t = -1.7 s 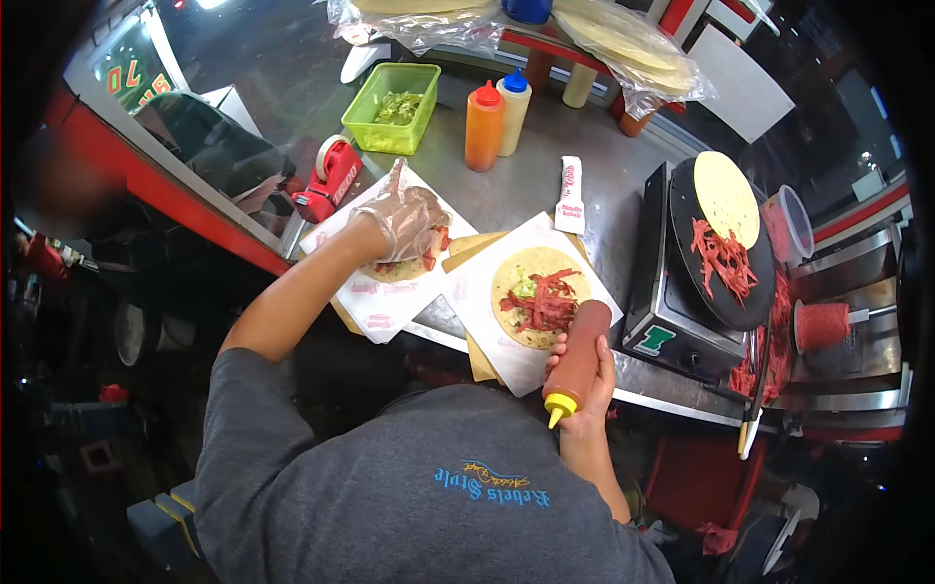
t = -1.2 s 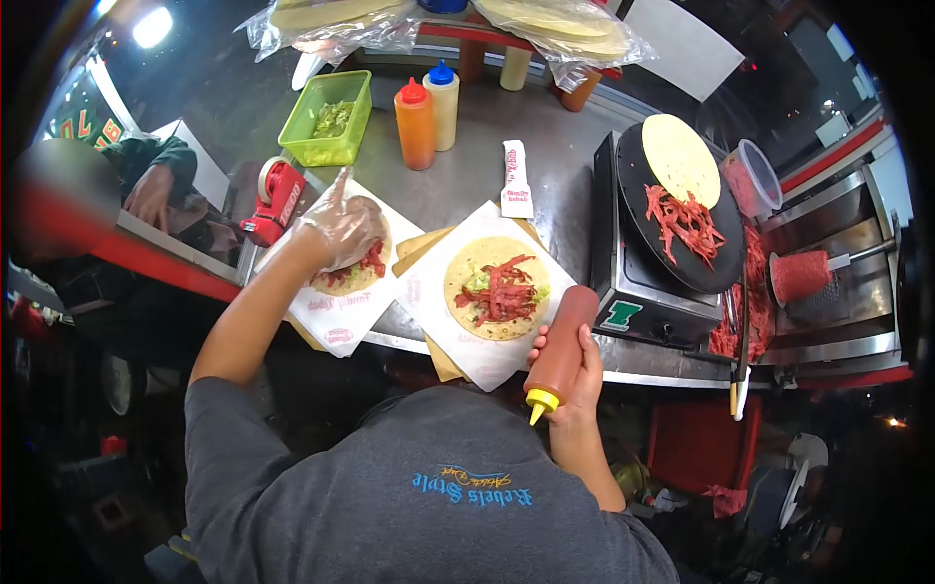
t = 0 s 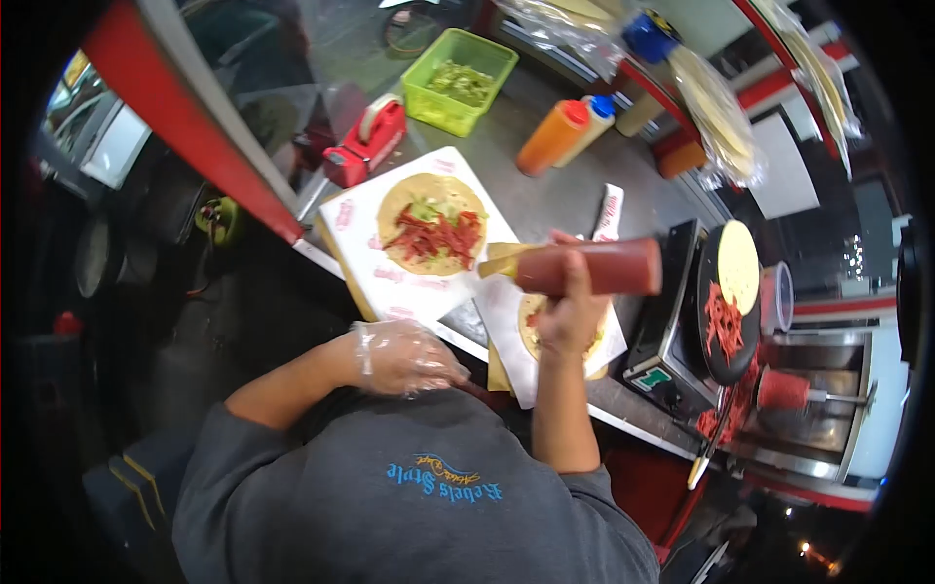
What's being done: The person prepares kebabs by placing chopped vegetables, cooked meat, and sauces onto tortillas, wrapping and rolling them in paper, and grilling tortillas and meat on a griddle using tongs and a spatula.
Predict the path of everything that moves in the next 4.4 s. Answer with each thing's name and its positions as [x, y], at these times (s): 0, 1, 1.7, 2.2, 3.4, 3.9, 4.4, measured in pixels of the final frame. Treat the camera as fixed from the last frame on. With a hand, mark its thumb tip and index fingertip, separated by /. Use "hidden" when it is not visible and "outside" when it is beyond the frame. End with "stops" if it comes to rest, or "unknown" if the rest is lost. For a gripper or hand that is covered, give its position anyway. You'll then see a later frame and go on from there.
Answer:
red sauce bottle with yellow cap: [581, 269] [508, 124] [510, 134] stops
mayonnaise bottle with blue cap: [587, 128] [584, 130] [668, 352] [669, 347] [622, 299] [625, 285] [645, 315]
left hand: [445, 390]/[459, 380] [539, 128]/[524, 80] [525, 453]/[571, 423] [523, 431]/[539, 410] [484, 415]/[495, 391] [467, 413]/[477, 393] [484, 404]/[496, 385]
right hand: [568, 254]/[585, 239] [555, 151]/[580, 122] [665, 342]/[667, 322] [653, 335]/[668, 329] [615, 285]/[630, 274] [609, 274]/[629, 261] [633, 299]/[650, 291]

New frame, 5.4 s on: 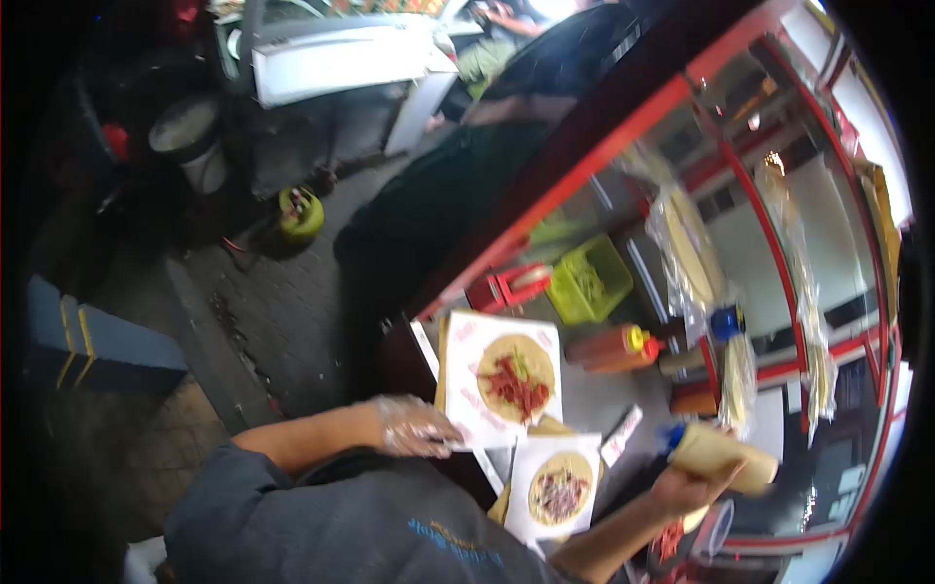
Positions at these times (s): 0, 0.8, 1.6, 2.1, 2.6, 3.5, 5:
mayonnaise bottle with blue cap: [719, 456] [623, 392] [606, 339] [597, 327] [604, 344] [591, 371] [631, 402]
plain tortilla: [696, 495] [696, 495] [696, 495] [696, 495] [696, 495] [696, 495] [712, 482]
left hand: [446, 453]/[457, 441] [442, 448]/[455, 435] [426, 446]/[439, 433] [426, 451]/[436, 439] [447, 435]/[456, 427] [519, 428]/[526, 446] [548, 470]/[553, 441]
right hand: [739, 470]/[732, 437] [628, 379]/[638, 378] [611, 325]/[617, 321] [603, 314]/[609, 312] [610, 339]/[620, 334] [608, 374]/[615, 370] [729, 533]/[737, 524]

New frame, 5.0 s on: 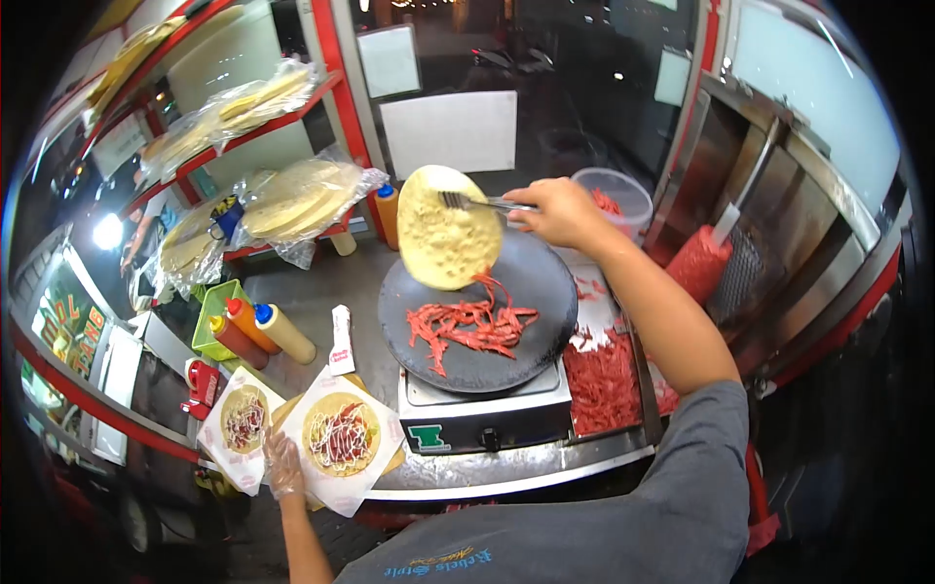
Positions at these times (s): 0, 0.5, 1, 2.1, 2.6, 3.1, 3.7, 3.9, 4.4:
tortilla filled with meat and lettuce: [340, 435] [340, 435] [340, 435] [340, 435] [338, 435] [337, 423] [332, 434] [347, 434] [337, 465]
plain tortilla: [449, 228] [462, 253] stops
metal tongs: [485, 203] [599, 257] [529, 301] [577, 329] [590, 357] [598, 376] stops
left hand: [291, 443]/[267, 427] [303, 453]/[293, 442] [307, 447]/[301, 441] [302, 442]/[302, 438] [313, 449]/[315, 443] [316, 432]/[311, 429] [325, 453]/[320, 436] [337, 447]/[337, 426] [333, 483]/[336, 463]
right hand: [513, 217]/[511, 197] [599, 262]/[605, 277] [521, 328]/[529, 321] [562, 367]/[579, 353] [548, 368]/[556, 347] [323, 379]/[328, 369] [324, 420]/[333, 409] [321, 389]/[321, 362] [341, 508]/[329, 501]

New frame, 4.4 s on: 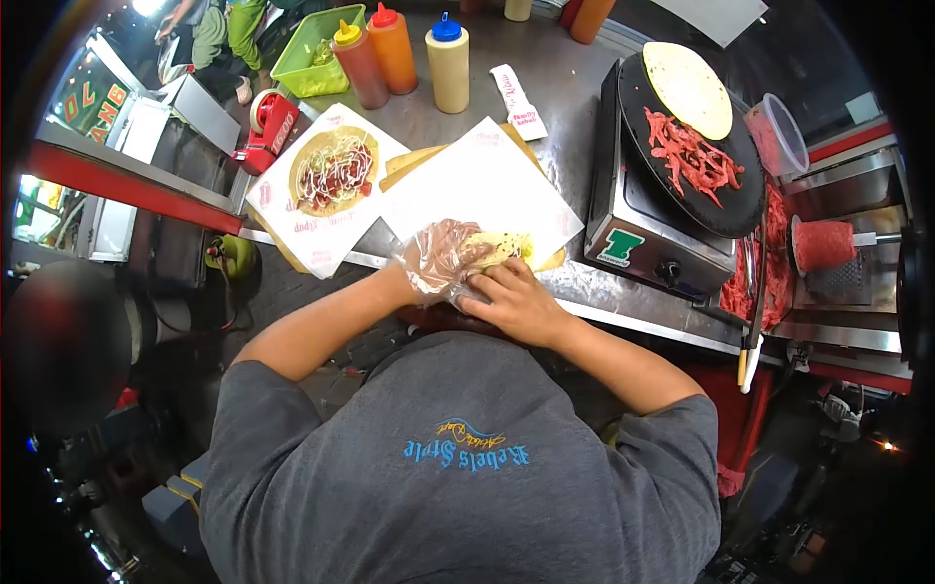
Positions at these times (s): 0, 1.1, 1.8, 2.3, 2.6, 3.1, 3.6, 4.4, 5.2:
white printed wrapping paper: [481, 209] [480, 210] [480, 212] [483, 204] [491, 193] [490, 198] [481, 223] [478, 213] [490, 190]
left hand: [468, 273]/[485, 247] [436, 269]/[465, 239] [439, 295]/[469, 241] [468, 229]/[456, 232] [480, 216]/[467, 206] [461, 229]/[446, 198] [432, 259]/[430, 225] [448, 213]/[455, 195] [427, 241]/[433, 219]
right hand: [483, 311]/[472, 298] [477, 308]/[466, 283] [471, 340]/[454, 327] [493, 219]/[496, 217] [496, 248]/[493, 239] [497, 235]/[497, 225] [483, 259]/[476, 233] [487, 221]/[490, 204] [239, 174]/[245, 178]

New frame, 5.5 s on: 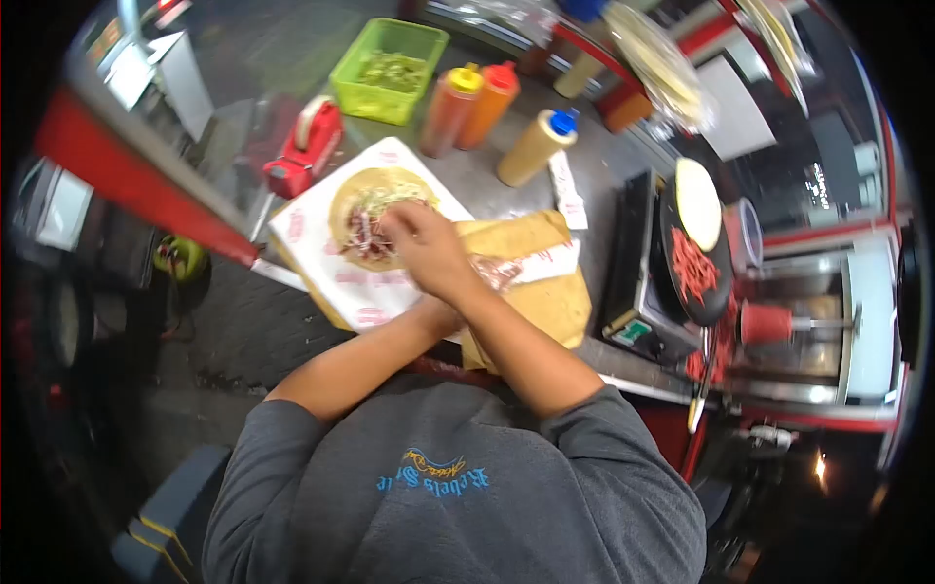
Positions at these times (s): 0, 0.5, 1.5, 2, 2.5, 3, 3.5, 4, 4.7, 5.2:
white printed wrapping paper: [526, 266] [554, 268] [537, 271] [536, 266] [537, 251] [543, 256] [556, 193] stops
metal tongs: [708, 341] [708, 341] [708, 341] [708, 341] [708, 341] [708, 341] [713, 327] [743, 297] [777, 321] [726, 303]
left hand: [493, 295]/[500, 271] [526, 307]/[527, 274] [517, 312]/[509, 306] [495, 326]/[496, 317] [513, 300]/[508, 297] [514, 293]/[501, 264] [568, 222]/[554, 169] [528, 246]/[505, 218] [303, 225]/[299, 220] [311, 221]/[306, 212]
right hand: [386, 222]/[387, 229] [565, 287]/[546, 283] [553, 319]/[562, 319] [274, 154]/[273, 160] [515, 265]/[514, 254] [567, 278]/[585, 249] [707, 351]/[713, 347] [748, 317]/[748, 303] [775, 344]/[782, 333] [728, 328]/[728, 324]

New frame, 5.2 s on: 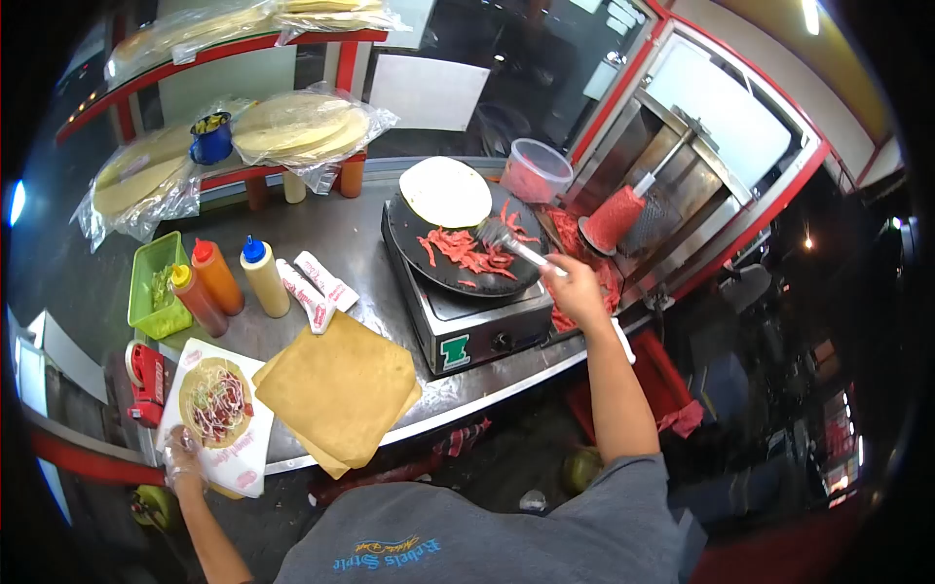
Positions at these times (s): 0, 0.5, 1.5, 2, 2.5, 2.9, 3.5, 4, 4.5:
tortilla filled with meat and lettuce: [216, 403] [216, 403] [211, 404] [218, 400] [213, 385] [208, 409] [243, 434] [234, 436] [226, 438]
white printed wrapping paper: [215, 418] [216, 418] [243, 410] [237, 409] [238, 409] [224, 433] [215, 423] [207, 414] [210, 422]
metal tongs: [520, 250] [564, 263] hidden hidden hidden hidden hidden hidden hidden
left hand: [183, 431]/[178, 425] [185, 429]/[186, 424] [195, 431]/[193, 421] [200, 443]/[201, 427] [189, 412]/[183, 408] [203, 422]/[198, 401] [244, 460]/[229, 434] [239, 465]/[236, 439] [236, 475]/[221, 445]
right hand: [541, 268]/[546, 261] [571, 272]/[576, 267] [186, 362]/[188, 336] [180, 365]/[181, 337] [186, 352]/[190, 346] [198, 393]/[203, 388] [201, 391]/[190, 365] [249, 471]/[237, 469] [233, 457]/[237, 451]

